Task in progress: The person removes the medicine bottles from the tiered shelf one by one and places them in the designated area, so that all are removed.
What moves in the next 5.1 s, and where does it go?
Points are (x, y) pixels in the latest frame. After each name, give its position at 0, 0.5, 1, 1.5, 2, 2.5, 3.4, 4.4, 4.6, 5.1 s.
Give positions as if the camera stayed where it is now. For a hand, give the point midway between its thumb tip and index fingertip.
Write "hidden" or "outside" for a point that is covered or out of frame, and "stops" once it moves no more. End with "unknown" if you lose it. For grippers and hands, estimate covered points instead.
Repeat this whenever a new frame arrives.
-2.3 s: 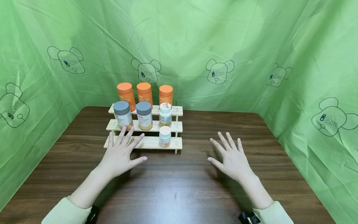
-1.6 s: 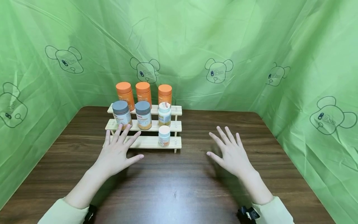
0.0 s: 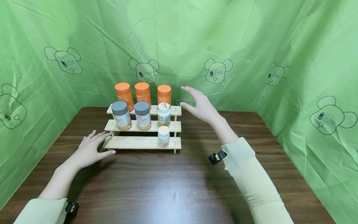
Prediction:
orange medicine bottle: (164, 95) (164, 95) (164, 95) (164, 95) (167, 95) (176, 96) (194, 107) (196, 117) stops
right hand: (180, 95) (169, 93) (165, 91) (163, 89) (166, 89) (177, 87) (197, 99) (198, 111) (198, 111) (200, 104)

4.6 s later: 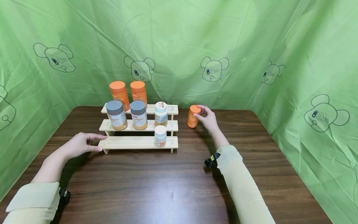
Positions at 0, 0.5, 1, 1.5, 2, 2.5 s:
right hand: (195, 110) (197, 103) (192, 94) (181, 84) (161, 80) (149, 81)

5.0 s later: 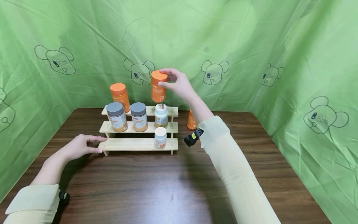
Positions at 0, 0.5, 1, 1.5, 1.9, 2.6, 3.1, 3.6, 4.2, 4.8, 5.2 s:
orange medicine bottle: hidden (175, 88) (186, 96) (204, 99) (212, 105) (214, 113) (209, 118) (206, 122) stops

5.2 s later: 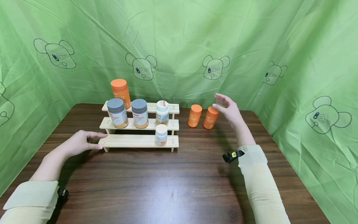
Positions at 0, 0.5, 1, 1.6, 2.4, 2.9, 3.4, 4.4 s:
right hand: (214, 99) (207, 89) (198, 80) (179, 73) (149, 69) (132, 74) (120, 81) (117, 84)

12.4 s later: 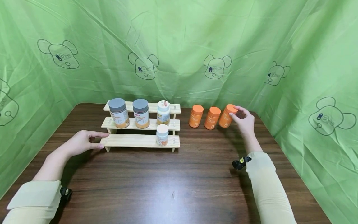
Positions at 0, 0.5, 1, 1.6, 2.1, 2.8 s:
right hand: (233, 110) (232, 115) (232, 115) (235, 106) (225, 99) (201, 96)

